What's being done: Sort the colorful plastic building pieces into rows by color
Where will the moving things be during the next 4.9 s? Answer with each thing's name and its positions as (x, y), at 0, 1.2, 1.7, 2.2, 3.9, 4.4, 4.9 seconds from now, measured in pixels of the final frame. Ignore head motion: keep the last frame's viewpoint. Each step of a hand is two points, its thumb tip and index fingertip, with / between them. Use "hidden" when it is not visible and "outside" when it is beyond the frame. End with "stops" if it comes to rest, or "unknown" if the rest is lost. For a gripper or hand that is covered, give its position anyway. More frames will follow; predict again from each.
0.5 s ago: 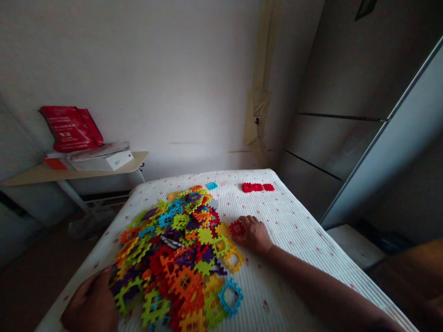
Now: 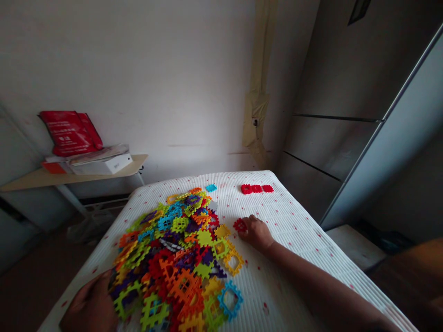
red plastic square piece: (240, 225) (266, 188) (273, 194) stops
red plastic square frame: (214, 220) (214, 220) (214, 220) (214, 220) (254, 219) (257, 197) (249, 193)
right hand: (242, 232)/(243, 226) (258, 190)/(262, 188) (298, 214)/(302, 219) (310, 224)/(317, 230) (258, 230)/(257, 218) (255, 201)/(259, 197) (246, 196)/(252, 194)

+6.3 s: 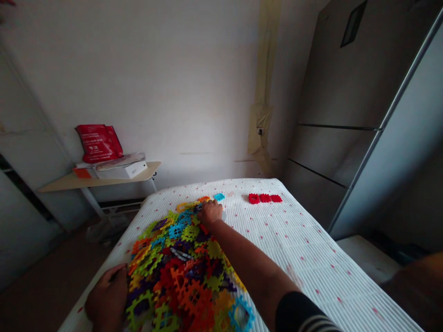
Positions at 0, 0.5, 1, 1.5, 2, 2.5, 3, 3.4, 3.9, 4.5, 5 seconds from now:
purple plastic square frame: hidden (225, 201) (257, 213) stops
right hand: (200, 213)/(204, 207) (227, 205)/(225, 204) (254, 217)/(257, 216) (253, 215)/(257, 212) (210, 213)/(204, 210) (201, 219)/(200, 219) (204, 217)/(203, 218) (206, 219)/(205, 217) (206, 218)/(205, 220) (205, 224)/(205, 224) (214, 220)/(213, 219)

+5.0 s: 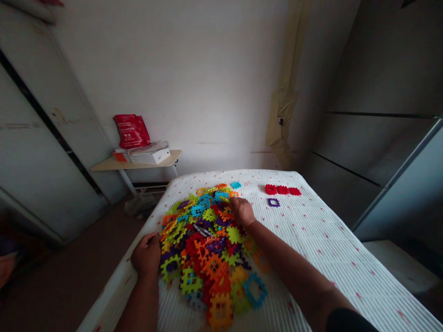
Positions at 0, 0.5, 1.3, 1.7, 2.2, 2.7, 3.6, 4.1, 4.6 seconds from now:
right hand: (231, 204)/(230, 204) (226, 207)/(222, 203) (218, 201)/(217, 201) (261, 184)/(258, 182) (260, 188)/(257, 186) (257, 192)/(252, 191) (257, 195)/(251, 193) (248, 229)/(248, 229) (246, 231)/(245, 231)

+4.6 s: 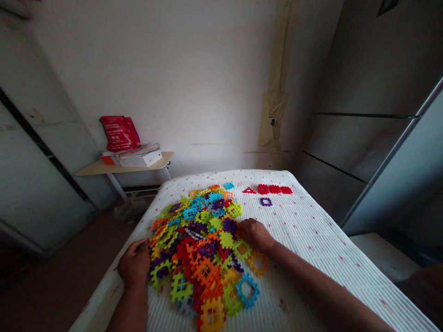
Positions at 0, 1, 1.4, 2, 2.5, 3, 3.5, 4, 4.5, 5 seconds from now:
red plastic square frame: hidden hidden (229, 202) (252, 193) (267, 212) (266, 204) (265, 185) stops
lime green plastic pieces: (235, 211) (235, 211) (235, 211) (235, 211) (235, 211) (235, 211) (235, 211) (235, 211) (239, 214) (248, 211)
right hand: (239, 233)/(238, 232) (240, 209)/(235, 209) (227, 207)/(230, 202) (247, 199)/(247, 186) (271, 212)/(271, 209) (262, 207)/(268, 202) (261, 186)/(268, 185) (255, 187)/(257, 182) (244, 220)/(242, 214) (247, 215)/(251, 210)

